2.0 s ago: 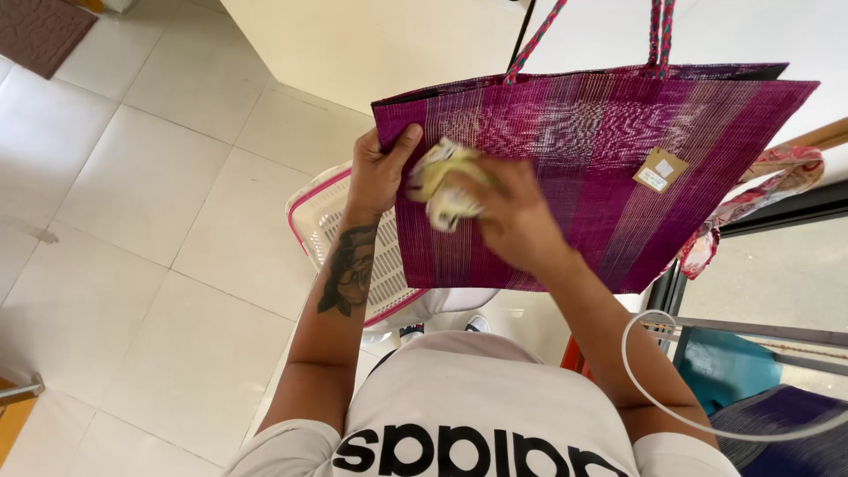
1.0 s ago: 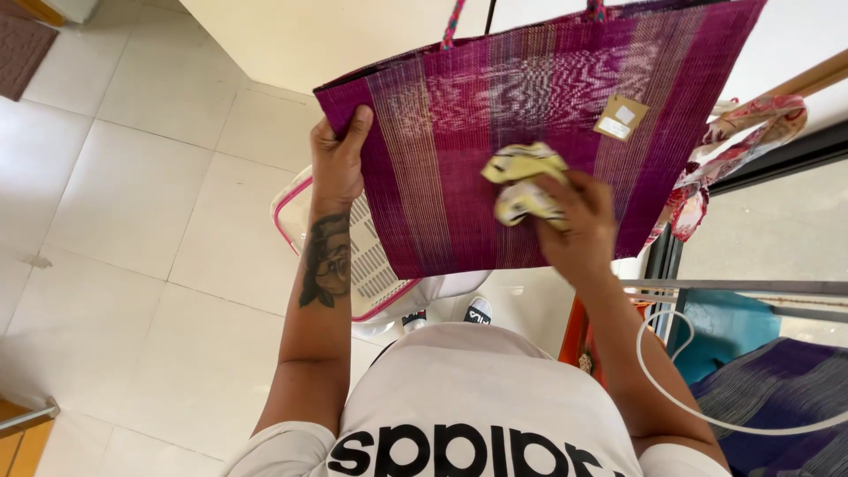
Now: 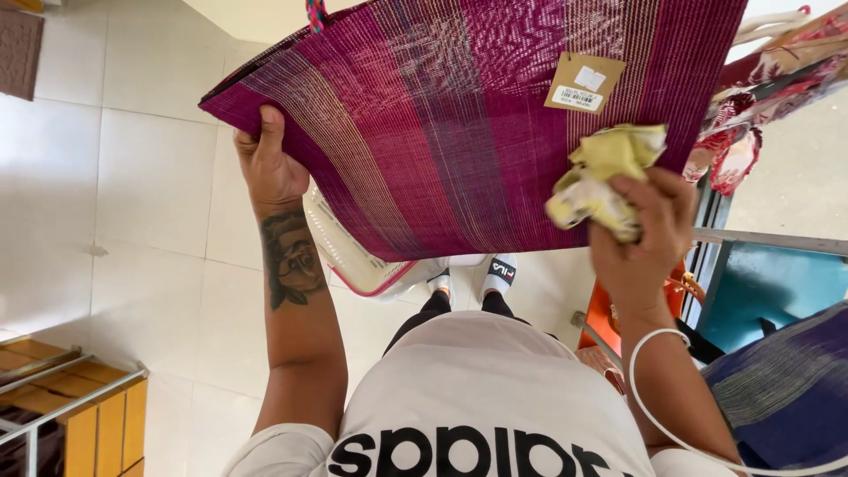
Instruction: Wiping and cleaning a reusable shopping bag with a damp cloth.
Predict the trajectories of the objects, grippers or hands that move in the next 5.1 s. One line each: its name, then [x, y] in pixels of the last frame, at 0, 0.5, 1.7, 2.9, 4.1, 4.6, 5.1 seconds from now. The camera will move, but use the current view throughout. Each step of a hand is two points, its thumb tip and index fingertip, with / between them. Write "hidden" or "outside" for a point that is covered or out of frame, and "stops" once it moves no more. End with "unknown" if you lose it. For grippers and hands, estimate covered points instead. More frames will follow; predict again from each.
purple striped woven shopping bag: [484, 113] [487, 109] [488, 109] [495, 113] [511, 103] [515, 94] [527, 114]
yellow and white patterned cloth: [604, 182] [525, 214] [595, 195] [539, 213] [412, 222] [379, 104] [385, 70]
left hand: [266, 115]/[267, 103] [254, 114]/[255, 103] [244, 127]/[241, 109] [243, 125]/[235, 105] [295, 107]/[297, 101] [324, 105]/[330, 93] [348, 105]/[346, 98]
right hand: [601, 204]/[617, 179] [534, 226]/[532, 215] [598, 214]/[614, 191] [538, 222]/[535, 215] [442, 235]/[403, 220] [437, 129]/[380, 93] [434, 82]/[387, 44]

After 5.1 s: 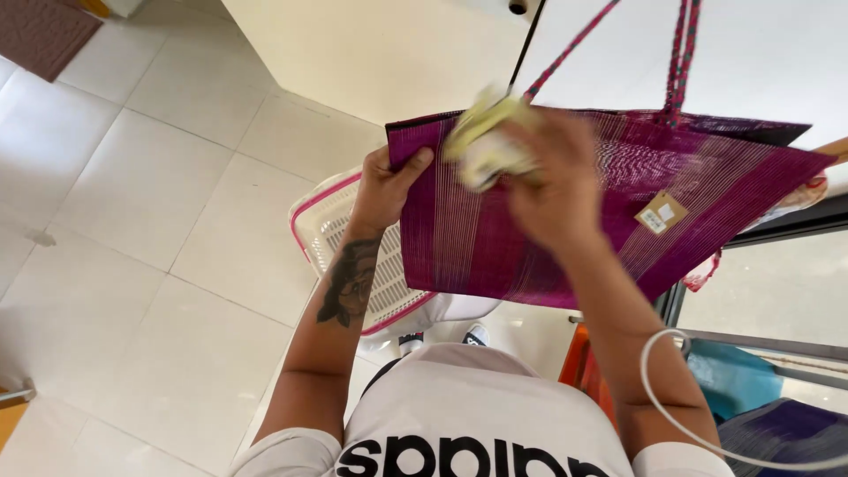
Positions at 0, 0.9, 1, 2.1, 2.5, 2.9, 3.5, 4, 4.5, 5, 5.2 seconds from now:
purple striped woven shopping bag: [583, 205] [592, 180] [593, 174] [597, 177] [571, 169] [543, 164] [514, 181] [500, 175] [513, 181] [502, 184] [507, 178]
yellow and white patterned cloth: [490, 140] [769, 22] [762, 24] [584, 123] [836, 143] [744, 141] [697, 130] [629, 166] [554, 222] [671, 172] [657, 164]
left hand: [430, 155]/[430, 149] [532, 113]/outside [583, 107]/outside outside/[675, 1] outside/[555, 22] outside [655, 141]/[662, 42] [596, 113]/[604, 97] [610, 120]/[618, 104] [592, 125]/[623, 107] [604, 118]/[622, 105]
right hand: [524, 161]/[505, 123] outside outside [581, 160]/[600, 114] [828, 174]/outside [715, 163]/[795, 82] [655, 135]/[726, 73] [607, 166]/[654, 138] [540, 239]/[564, 210] [639, 181]/[720, 78] [644, 154]/[666, 118]

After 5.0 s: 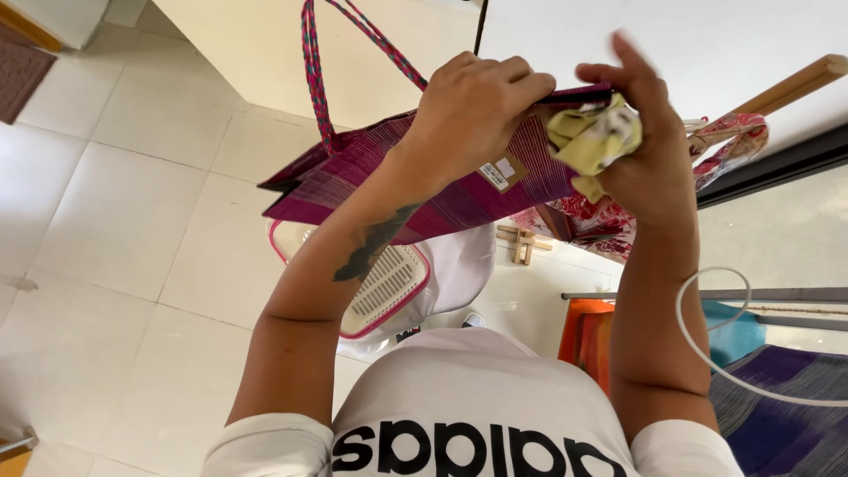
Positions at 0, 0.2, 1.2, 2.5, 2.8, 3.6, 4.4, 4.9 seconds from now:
purple striped woven shopping bag: [444, 172] [449, 166] [562, 155] [554, 138] [560, 142] [555, 133] [560, 132] [564, 129]
yellow and white patterned cloth: [594, 138] [585, 133] [756, 92] [568, 201] [453, 266] [457, 187] [436, 114] [410, 168]
left hand: [520, 104]/[544, 82] [527, 95]/[538, 80] [422, 196]/[417, 173] [430, 145]/[433, 146] [433, 145]/[436, 147] [431, 150]/[431, 147] [426, 163]/[427, 142] [425, 163]/[421, 146]
right hand: [570, 151]/[615, 42] [573, 126]/[584, 88] [742, 87]/[766, 69] [556, 221]/[568, 190] [472, 286]/[452, 267] [481, 203]/[468, 174] [475, 133]/[449, 99] [445, 195]/[416, 173]

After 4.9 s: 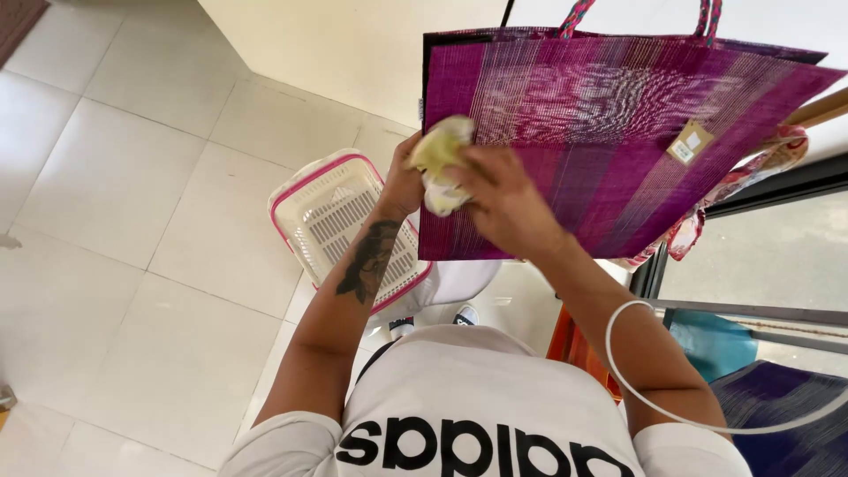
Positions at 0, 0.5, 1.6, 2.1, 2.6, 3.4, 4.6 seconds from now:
yellow and white patterned cloth: [441, 164] [465, 133] [488, 169] [491, 151] [500, 152] [452, 152] [488, 207]
left hand: [451, 158]/[450, 140] [459, 155]/[457, 143] [464, 142]/[461, 138] [454, 149]/[459, 133] stops
right hand: [472, 196]/[448, 170] [492, 170]/[471, 141] [501, 206]/[499, 181] [526, 178]/[508, 147] [528, 171]/[517, 128] [474, 188]/[464, 164] [505, 224]/[500, 200]

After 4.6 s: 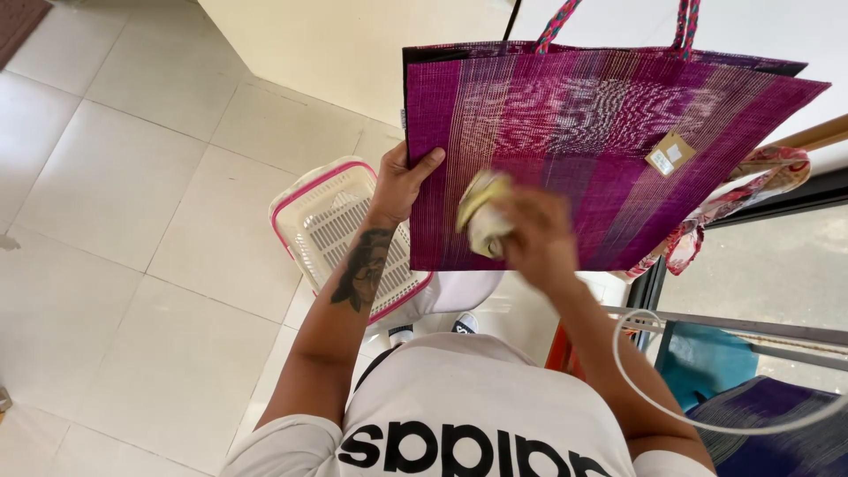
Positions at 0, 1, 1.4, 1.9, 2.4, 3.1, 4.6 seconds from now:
yellow and white patterned cloth: [485, 213] [522, 133] [542, 169] [461, 225] [470, 225] [532, 234] [589, 107]
right hand: [502, 230]/[497, 207] [537, 141]/[542, 114] [559, 190]/[564, 161] [487, 238]/[480, 213] [490, 249]/[470, 228] [557, 255]/[557, 227] [597, 120]/[631, 92]

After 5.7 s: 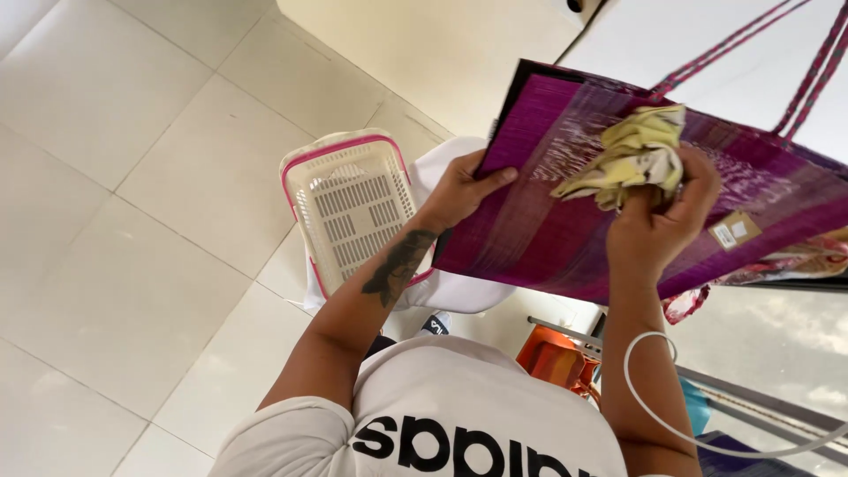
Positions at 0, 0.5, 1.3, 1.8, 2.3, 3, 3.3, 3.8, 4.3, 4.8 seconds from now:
purple striped woven shopping bag: [636, 192] [623, 186] [626, 192] [632, 186] [645, 198] [639, 216] [646, 218] [645, 240] [679, 256] [666, 250]
yellow and white patterned cloth: [633, 158] [602, 155] [485, 189] [519, 191] [568, 169] [819, 151] [817, 157] [777, 158] [787, 117] [728, 209]
left hand: [511, 178]/[518, 161] [512, 178]/[523, 163] [509, 183]/[514, 157] [505, 179]/[511, 154] [509, 172]/[516, 157] [515, 175]/[519, 166] [532, 157]/[520, 89] [681, 130]/[690, 125] [784, 96]/[813, 73] [769, 65]/[788, 49]
right hand: [649, 176]/[675, 148] [628, 173]/[644, 139] [517, 211]/[498, 191] [526, 235]/[528, 200] [551, 215]/[583, 175] outside outside [794, 134]/[811, 131] [794, 140]/outside [758, 241]/[770, 172]

